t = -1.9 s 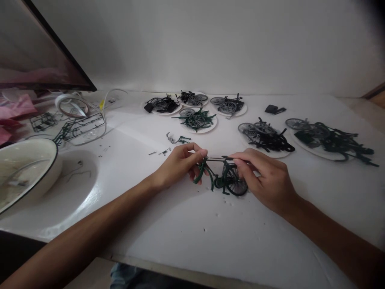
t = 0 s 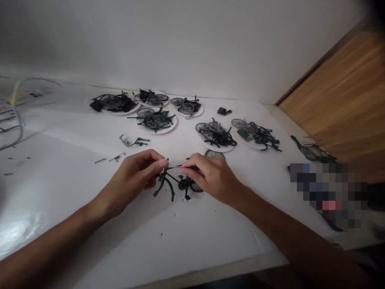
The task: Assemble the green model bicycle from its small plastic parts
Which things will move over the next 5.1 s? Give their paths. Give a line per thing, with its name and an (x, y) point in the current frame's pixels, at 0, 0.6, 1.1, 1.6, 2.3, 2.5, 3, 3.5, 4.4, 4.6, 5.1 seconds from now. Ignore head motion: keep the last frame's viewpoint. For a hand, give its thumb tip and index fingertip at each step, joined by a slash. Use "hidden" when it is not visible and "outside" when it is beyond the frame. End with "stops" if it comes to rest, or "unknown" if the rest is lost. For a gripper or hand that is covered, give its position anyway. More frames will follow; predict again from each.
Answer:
green model bicycle frame: (183, 181) (182, 179) (179, 170) (175, 155) (176, 154) (176, 149) (186, 163) (190, 166) (181, 171) (161, 156) (122, 155)
small black-handled screwdriver: (179, 166) (181, 162) (178, 169) (179, 170) (177, 171) (176, 171) (176, 172) (177, 174) hidden hidden (164, 168)
left hand: (169, 161)/(165, 171) (168, 162)/(169, 168) (169, 163)/(169, 166) (167, 171)/(170, 166) (167, 170)/(168, 168) (166, 170)/(167, 170) (168, 174)/(171, 173) (169, 175)/(173, 172) (159, 164)/(163, 160) (140, 139)/(140, 136) (117, 124)/(118, 122)
right hand: (182, 171)/(187, 171) (184, 170)/(186, 171) (184, 167)/(186, 174) (183, 178)/(185, 178) (176, 176)/(184, 187) (178, 171)/(183, 187) (178, 179)/(180, 186) (175, 178)/(178, 189) (165, 220)/(181, 216) (171, 188)/(176, 189) (174, 174)/(175, 155)

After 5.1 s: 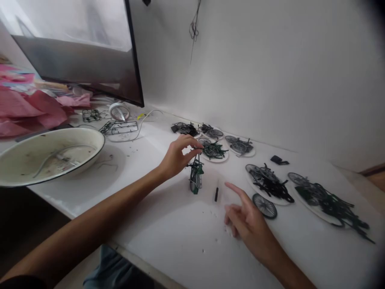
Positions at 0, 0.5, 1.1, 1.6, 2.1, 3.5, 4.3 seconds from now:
green model bicycle frame: (196, 171) (209, 196) (223, 214) (219, 210) (219, 196) (236, 212) (237, 215)
loose spoked model wheel: (265, 206) (260, 205) (237, 204) (204, 150) (218, 171) (219, 186) (221, 188)
left hand: (201, 150)/(202, 149) (214, 166)/(214, 167) (229, 200)/(223, 191) (198, 143)/(197, 155) (213, 164)/(208, 176) (218, 177)/(209, 187) (219, 178)/(209, 188)
right hand: (228, 202)/(227, 185) (272, 218)/(258, 209) (243, 204)/(243, 203) (214, 183)/(213, 180) (235, 174)/(231, 179) (226, 187)/(224, 188) (224, 191)/(223, 196)

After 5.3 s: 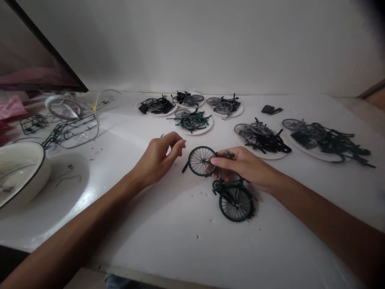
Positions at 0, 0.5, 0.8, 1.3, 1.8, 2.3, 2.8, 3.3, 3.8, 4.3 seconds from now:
green model bicycle frame: (227, 186) (228, 186) (227, 183) (226, 183) (226, 182) (225, 183) (225, 183) (227, 182) (228, 182) (223, 174)
loose spoked model wheel: (203, 161) (204, 160) (206, 157) (205, 157) (205, 157) (204, 158) (204, 158) (204, 157) (204, 156) (211, 145)
tiny metal pin: hidden hidden hidden hidden (155, 155) hidden hidden hidden hidden (206, 169)
left hand: (185, 142)/(183, 153) (192, 147)/(188, 161) (176, 135)/(176, 143) (160, 142)/(165, 143) (140, 145)/(144, 144) (150, 151)/(156, 151) (159, 147)/(162, 149) (197, 172)/(198, 173) (201, 174)/(205, 173) (206, 167)/(195, 167)
right hand: (209, 159)/(210, 168) (211, 159)/(210, 166) (213, 156)/(211, 162) (211, 157)/(209, 161) (212, 156)/(210, 161) (211, 157)/(210, 163) (211, 156)/(210, 163) (210, 156)/(209, 160) (213, 156)/(210, 161) (218, 146)/(213, 149)

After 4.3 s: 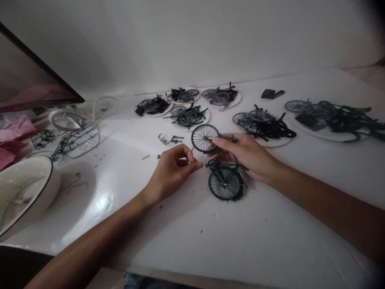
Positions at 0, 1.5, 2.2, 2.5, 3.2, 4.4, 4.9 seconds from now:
green model bicycle frame: (221, 167) (222, 173) (224, 175) (226, 176) (226, 176) (229, 176) (233, 183)
loose spoked model wheel: (206, 139) (201, 148) (201, 150) (200, 152) (200, 153) (203, 151) (202, 158)
tiny metal pin: (203, 164) (199, 162) (200, 156) hidden hidden hidden hidden
left hand: (203, 162)/(192, 163) (198, 161)/(184, 154) (199, 155)/(183, 146) (201, 156)/(187, 145) (199, 157)/(191, 146) (193, 146)/(189, 143) (206, 185)/(217, 171)
right hand: (213, 139)/(210, 143) (208, 148)/(206, 152) (206, 150)/(206, 155) (206, 150)/(206, 156) (205, 152)/(206, 157) (209, 147)/(208, 155) (208, 151)/(208, 162)

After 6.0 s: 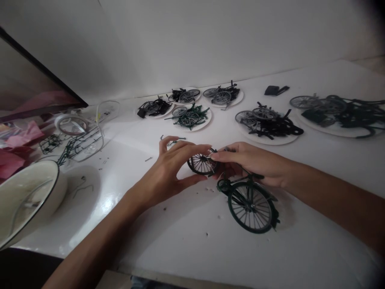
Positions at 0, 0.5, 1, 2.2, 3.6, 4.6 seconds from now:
green model bicycle frame: (237, 185) (236, 185) (237, 184) (237, 186) (241, 167) (254, 196)
loose spoked model wheel: (203, 161) (203, 160) (203, 158) (202, 161) (211, 144) (213, 169)
left hand: (206, 178)/(212, 151) (206, 177)/(211, 153) (191, 144)/(191, 134) (202, 153)/(201, 160) (158, 229)/(174, 215) (149, 157)/(154, 156)
right hand: (210, 155)/(210, 165) (210, 154)/(210, 164) (210, 154)/(210, 165) (209, 156)/(210, 170) (218, 143)/(218, 153) (220, 166)/(224, 175)

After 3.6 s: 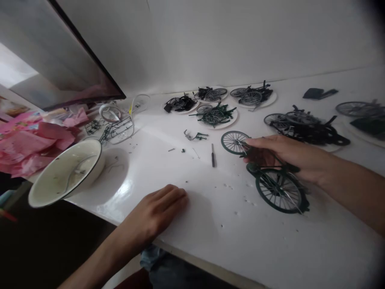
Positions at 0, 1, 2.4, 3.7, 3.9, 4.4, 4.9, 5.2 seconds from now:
green model bicycle frame: (266, 169) (279, 199) (260, 194) (261, 193) (262, 194) (260, 193) stops
loose spoked model wheel: (236, 143) (236, 167) (225, 167) stops
tiny metal pin: (171, 149) hidden (228, 161) (228, 162) (229, 164) (230, 163) hidden hidden
left hand: (178, 211)/(192, 202) (173, 148)/(177, 148) (225, 164)/(228, 162) (224, 167)/(225, 162) (224, 167)/(226, 163) (226, 168)/(226, 166) (226, 154)/(222, 152) (229, 159)/(230, 165)
right hand: (244, 142)/(243, 152) (244, 165)/(246, 174) (232, 166)/(231, 174) stops

